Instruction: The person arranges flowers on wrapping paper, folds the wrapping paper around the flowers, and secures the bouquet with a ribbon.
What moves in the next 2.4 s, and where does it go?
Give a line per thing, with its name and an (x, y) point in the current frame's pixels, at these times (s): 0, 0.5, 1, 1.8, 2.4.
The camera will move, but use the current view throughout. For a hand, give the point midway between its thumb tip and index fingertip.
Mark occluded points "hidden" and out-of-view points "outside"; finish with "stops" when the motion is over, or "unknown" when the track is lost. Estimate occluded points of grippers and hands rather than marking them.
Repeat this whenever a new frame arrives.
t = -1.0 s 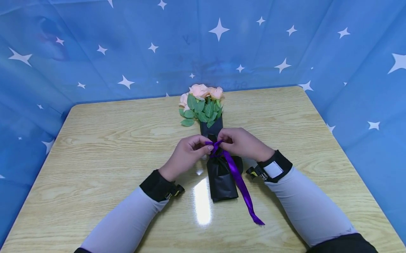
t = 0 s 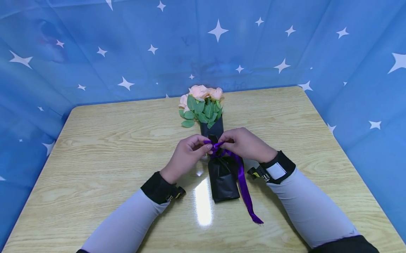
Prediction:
right hand: (219, 146) (217, 150) (221, 150) (219, 162) (217, 145)

